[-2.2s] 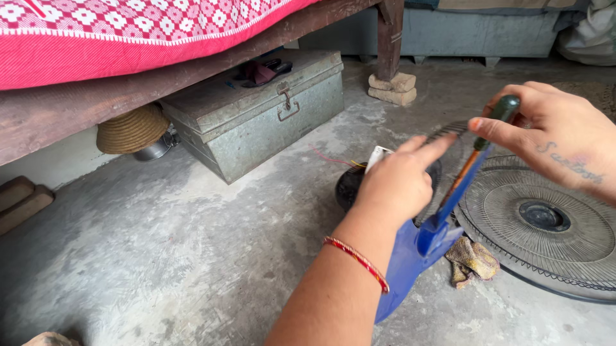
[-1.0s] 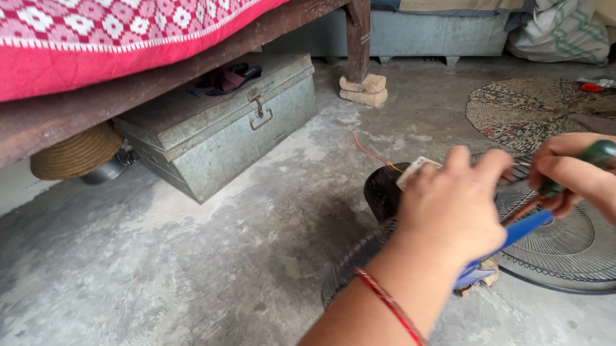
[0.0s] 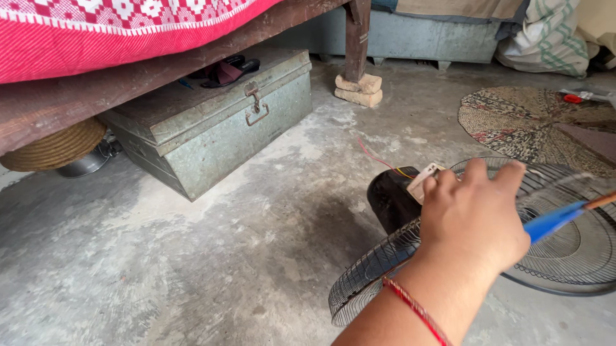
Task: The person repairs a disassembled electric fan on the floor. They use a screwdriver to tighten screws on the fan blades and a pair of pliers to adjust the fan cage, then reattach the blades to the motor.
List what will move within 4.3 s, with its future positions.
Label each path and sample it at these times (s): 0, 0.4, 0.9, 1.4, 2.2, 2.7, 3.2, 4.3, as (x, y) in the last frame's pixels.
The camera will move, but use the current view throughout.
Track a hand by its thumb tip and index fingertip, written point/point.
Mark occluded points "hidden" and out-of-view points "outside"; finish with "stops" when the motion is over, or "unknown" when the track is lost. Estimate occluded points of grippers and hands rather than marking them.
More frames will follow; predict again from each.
fan head with blue blades, black motor and rear cage: (433, 231) (423, 214) (439, 225) (449, 229) (444, 222) (435, 216) (429, 223) (422, 240)
screwdriver with green handle and orange shaft: (599, 202) (612, 144) (553, 180) (547, 254) (536, 276) (550, 283) (591, 299) (586, 292)
left hand: (519, 236)/(513, 169) (487, 195)/(499, 144) (541, 178)/(536, 137) (570, 178)/(559, 144) (575, 183)/(548, 143) (535, 161)/(525, 136) (508, 159)/(494, 136) (482, 196)/(483, 174)
right hand: (582, 135)/(567, 154) outside/(597, 89) (603, 74)/(570, 99) (565, 135)/(563, 140) (526, 175)/(536, 167) (510, 185)/(508, 191) (492, 230)/(517, 170) (478, 232)/(488, 229)

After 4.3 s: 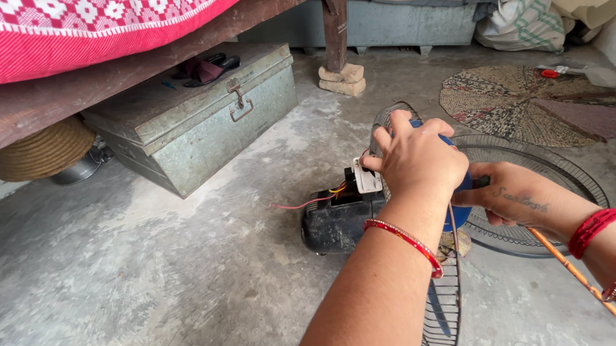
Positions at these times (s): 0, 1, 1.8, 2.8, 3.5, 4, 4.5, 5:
fan head with blue blades, black motor and rear cage: (399, 211) (423, 264) (402, 276) (373, 304) (371, 301) (360, 318) (367, 318) (368, 325)
screwdriver with green handle and orange shaft: (549, 245) (477, 189) (437, 206) (486, 148) (409, 235) (390, 251) (389, 259) (385, 258)
left hand: (449, 163)/(451, 143) (453, 205)/(438, 205) (389, 226)/(390, 224) (369, 222)/(369, 215) (380, 240)/(368, 238) (383, 244)/(373, 238) (379, 242)/(370, 237) (383, 253)/(375, 245)
right hand: (450, 200)/(461, 196) (462, 215)/(456, 200) (414, 232)/(406, 213) (472, 97)/(473, 147) (417, 190)/(412, 224) (404, 211)/(405, 237) (397, 259)/(402, 244) (404, 263)/(404, 249)

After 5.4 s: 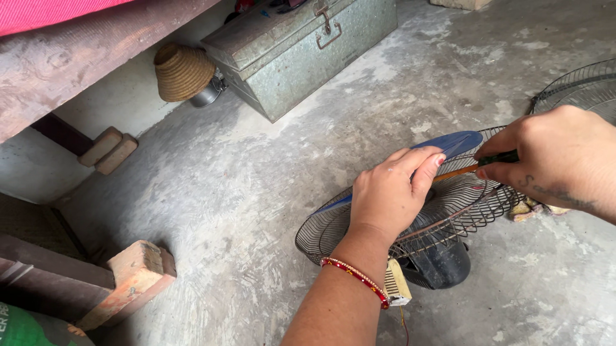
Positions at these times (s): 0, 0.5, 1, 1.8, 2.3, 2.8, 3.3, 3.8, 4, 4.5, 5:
fan head with blue blades, black motor and rear cage: (419, 219) (417, 218) (417, 217) (415, 215) (413, 215) (413, 215) (414, 215) (410, 215) (409, 216) (408, 214) (407, 211)
screwdriver with green handle and orange shaft: (465, 170) (467, 169) (469, 168) (470, 170) (469, 169) (469, 168) (469, 168) (448, 178) (450, 180) (454, 177) (445, 162)
left hand: (439, 157)/(436, 154) (439, 155)/(436, 152) (439, 156)/(436, 153) (437, 156)/(436, 154) (436, 156)/(435, 153) (436, 155)/(435, 152) (437, 155)/(437, 153) (436, 155)/(436, 153) (441, 157)/(437, 156) (442, 153)/(438, 156) (428, 152)/(430, 137)
right hand: (487, 178)/(490, 161) (490, 178)/(496, 161) (493, 179)/(497, 160) (492, 180)/(496, 160) (490, 178)/(493, 159) (491, 178)/(495, 162) (492, 177)/(496, 161) (459, 178)/(507, 181) (463, 173)/(506, 199) (507, 197)/(492, 176) (467, 159)/(465, 144)

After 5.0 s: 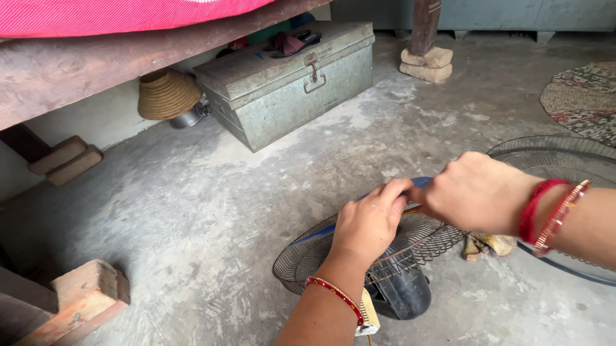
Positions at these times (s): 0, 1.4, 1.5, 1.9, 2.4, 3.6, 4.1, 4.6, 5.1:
fan head with blue blades, black motor and rear cage: (383, 252) (388, 267) (386, 266) (389, 263) (371, 264) (384, 264) (386, 256) (383, 257) (382, 259)
screwdriver with green handle and orange shaft: (416, 210) hidden hidden hidden hidden (409, 223) (410, 209) (415, 214) (421, 219)
left hand: (402, 200)/(404, 187) (411, 228)/(412, 218) (400, 227)/(402, 216) (398, 225)/(397, 212) (373, 216)/(383, 204) (406, 224)/(403, 201) (391, 209)/(405, 195) (388, 222)/(391, 209) (406, 221)/(407, 213)
right hand: (434, 208)/(432, 195) (419, 222)/(425, 215) (413, 217)/(423, 210) (418, 221)/(419, 206) (381, 214)/(388, 203) (405, 203)/(423, 202) (413, 206)/(445, 209) (422, 226)/(429, 221) (410, 211)/(441, 217)

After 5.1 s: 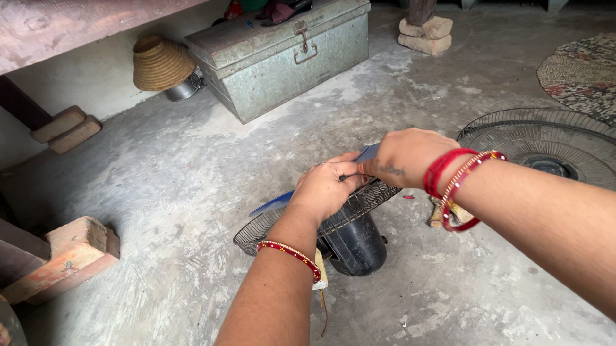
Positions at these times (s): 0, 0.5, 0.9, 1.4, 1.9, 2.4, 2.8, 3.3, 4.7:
screwdriver with green handle and orange shaft: (371, 176) (366, 176) (362, 176) (355, 180) stops
left hand: (363, 181)/(366, 174) (362, 179)/(370, 173) (346, 178)/(373, 166) (344, 178)/(365, 157) (352, 177)/(365, 164) (357, 174)/(367, 166) (355, 180)/(360, 169) (344, 181)/(359, 142) (336, 183)/(363, 170)
right hand: (359, 167)/(391, 175) (368, 184)/(393, 167) (365, 171)/(392, 170) (382, 183)/(386, 184) (391, 186)/(386, 178) (368, 164)/(387, 168) (359, 166)/(372, 180) (373, 186)/(393, 191) (357, 175)/(371, 163)

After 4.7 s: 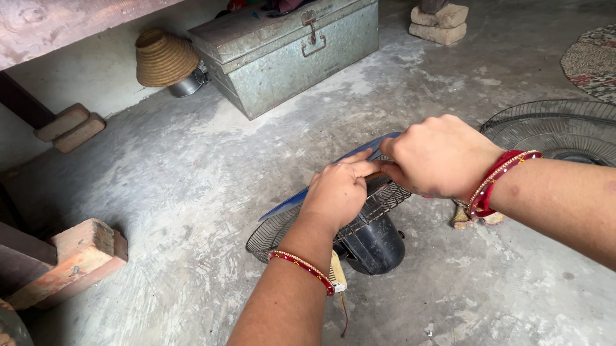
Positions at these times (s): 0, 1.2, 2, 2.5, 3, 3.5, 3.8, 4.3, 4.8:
screwdriver with green handle and orange shaft: (381, 176) (385, 175) (388, 166) (388, 166) (387, 169) (394, 169) (392, 164) (395, 164) (390, 158)
left hand: (357, 179)/(387, 166) (376, 178)/(380, 169) (368, 170)/(388, 159) (371, 166)/(392, 156) (367, 169)/(395, 159) (386, 172)/(390, 164) (369, 168)/(396, 155) (373, 167)/(401, 140) (369, 163)/(390, 150)
right hand: (383, 171)/(397, 157) (382, 172)/(411, 167) (389, 162)/(422, 157) (390, 166)/(431, 171) (402, 175)/(424, 162) (395, 163)/(407, 168) (391, 163)/(397, 167) (421, 168)/(433, 157) (401, 155)/(423, 147)

